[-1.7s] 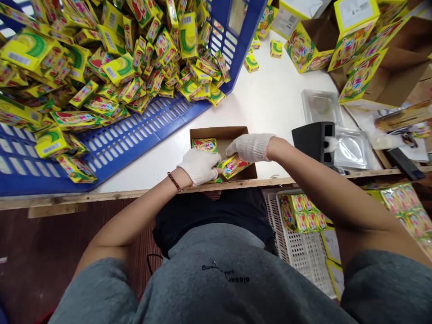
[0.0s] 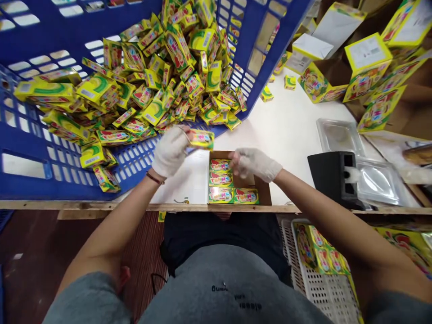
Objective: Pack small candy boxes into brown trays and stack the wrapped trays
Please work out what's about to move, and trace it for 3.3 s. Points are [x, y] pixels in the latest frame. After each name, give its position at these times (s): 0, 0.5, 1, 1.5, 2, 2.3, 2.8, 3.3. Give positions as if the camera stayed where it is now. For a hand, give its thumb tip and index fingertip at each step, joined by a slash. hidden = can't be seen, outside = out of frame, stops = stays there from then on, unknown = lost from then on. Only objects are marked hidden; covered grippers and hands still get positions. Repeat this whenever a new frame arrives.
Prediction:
small yellow candy box: [200, 139] [247, 183] [244, 181] stops
small yellow candy box: hidden hidden hidden [188, 123] [244, 164] [246, 162] [246, 162] hidden
left hand: [189, 141]/[192, 137] [236, 194]/[229, 192] [172, 131]/[164, 122] [190, 129]/[186, 126] [231, 189]/[225, 185] [235, 185]/[234, 180] [243, 170]/[244, 167] [245, 181]/[249, 170]
right hand: [231, 161]/[227, 165] [254, 178]/[251, 176] [243, 180]/[240, 175] [236, 164]/[235, 167] [249, 161]/[246, 159] [254, 154]/[252, 144] [263, 156]/[257, 149] [264, 156]/[257, 148]

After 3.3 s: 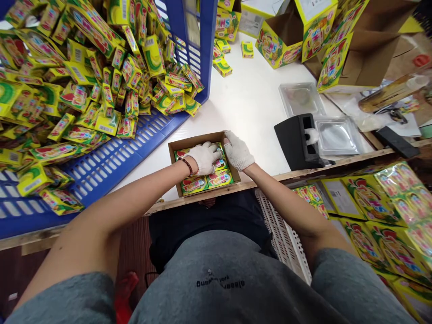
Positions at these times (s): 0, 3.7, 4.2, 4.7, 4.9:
small yellow candy box: hidden hidden [162, 152] [184, 175] [199, 179]
right hand: [227, 139]/[222, 132] [251, 154]/[248, 154] [255, 166]/[251, 167] [208, 150]/[202, 149] [201, 168]/[198, 169]

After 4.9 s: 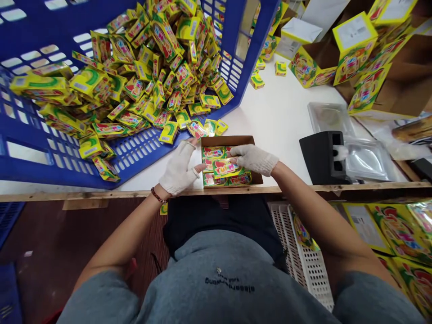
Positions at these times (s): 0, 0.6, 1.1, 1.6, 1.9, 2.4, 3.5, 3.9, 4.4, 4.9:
small yellow candy box: [226, 167] [215, 179] stops
small yellow candy box: [169, 132] [169, 130] [217, 146] [211, 163] stops
small yellow candy box: [196, 129] [196, 129] [196, 129] [196, 129] [195, 124] [216, 148] [207, 151] [209, 150] [213, 148] [213, 148]
small yellow candy box: [211, 127] [211, 127] [211, 127] [211, 127] [211, 127] [211, 127] [209, 124] [226, 130] [242, 174] [238, 176]
left hand: [208, 167]/[202, 142] [178, 139]/[169, 134] [199, 136]/[196, 144] [196, 134]/[192, 125] [196, 123]/[194, 108] [209, 144]/[208, 132] [214, 121]/[206, 119] [228, 134]/[222, 135] [219, 173]/[217, 173] [193, 128]/[181, 118]
right hand: [226, 161]/[222, 162] [218, 175]/[216, 172] [218, 150]/[214, 142] [212, 161]/[211, 157] [218, 142]/[218, 134] [226, 145]/[226, 135] [207, 158]/[208, 152] [225, 129]/[224, 131] [242, 169]/[241, 169] [242, 180]/[234, 172]

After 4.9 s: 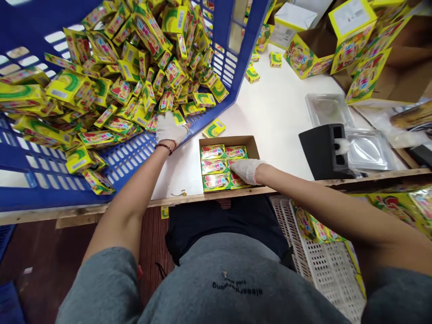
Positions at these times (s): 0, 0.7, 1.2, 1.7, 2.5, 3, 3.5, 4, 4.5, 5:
small yellow candy box: [214, 129] [214, 129] [214, 129] [214, 129] [214, 129] [214, 129] [219, 121] [226, 158] [216, 184] [215, 184]
small yellow candy box: [178, 119] [242, 153] [238, 166] [241, 163] [241, 163] [241, 163] [241, 163] hidden hidden hidden
small yellow candy box: hidden hidden hidden [173, 125] [235, 146] [235, 149] stops
left hand: [189, 130]/[176, 120] [227, 162]/[217, 168] [179, 131]/[174, 125] [176, 137]/[165, 119] [225, 161]/[226, 158] [243, 169]/[244, 154] [222, 130]/[217, 123] unknown
right hand: [244, 181]/[235, 173] [239, 150]/[237, 151] [235, 166]/[230, 159] [226, 144]/[223, 143] [241, 140]/[236, 140] [248, 137]/[243, 138] [247, 137]/[240, 138] [229, 153]/[222, 151] [217, 179]/[222, 182] [207, 151]/[204, 152]

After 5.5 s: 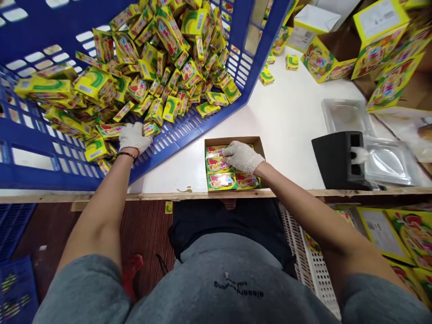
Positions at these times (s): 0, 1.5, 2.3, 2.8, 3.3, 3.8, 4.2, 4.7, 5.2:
small yellow candy box: [149, 130] [217, 151] stops
small yellow candy box: hidden hidden hidden hidden hidden [163, 107] [246, 167] [242, 180] [243, 181]
left hand: [161, 131]/[148, 129] [208, 147]/[210, 144] [176, 121]/[168, 117] [214, 145]/[209, 138] [204, 140]/[205, 137] [166, 116]/[164, 118] [236, 180]/[230, 181] [185, 123]/[174, 117] [176, 105]/[188, 121]
right hand: [223, 159]/[222, 162] [223, 157]/[221, 147] [218, 159]/[221, 152] [227, 149]/[226, 141] [227, 154]/[228, 146] [229, 153]/[228, 142] [243, 165]/[238, 164] [243, 178]/[238, 177] [239, 179]/[236, 179]

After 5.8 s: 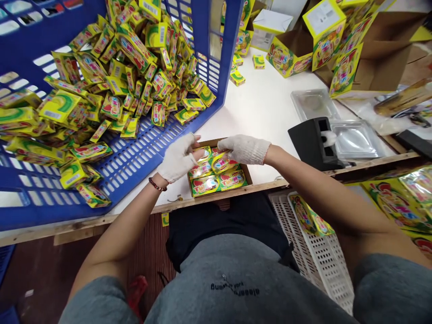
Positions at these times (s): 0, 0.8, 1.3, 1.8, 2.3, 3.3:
small yellow candy box: [159, 113] [167, 119] [171, 121] [211, 130] [218, 150] [219, 150]
right hand: [225, 156]/[219, 156] [225, 162]/[219, 163] [216, 159]/[215, 157] [211, 134]/[208, 126] [216, 146]/[213, 145] [230, 152]/[229, 152]

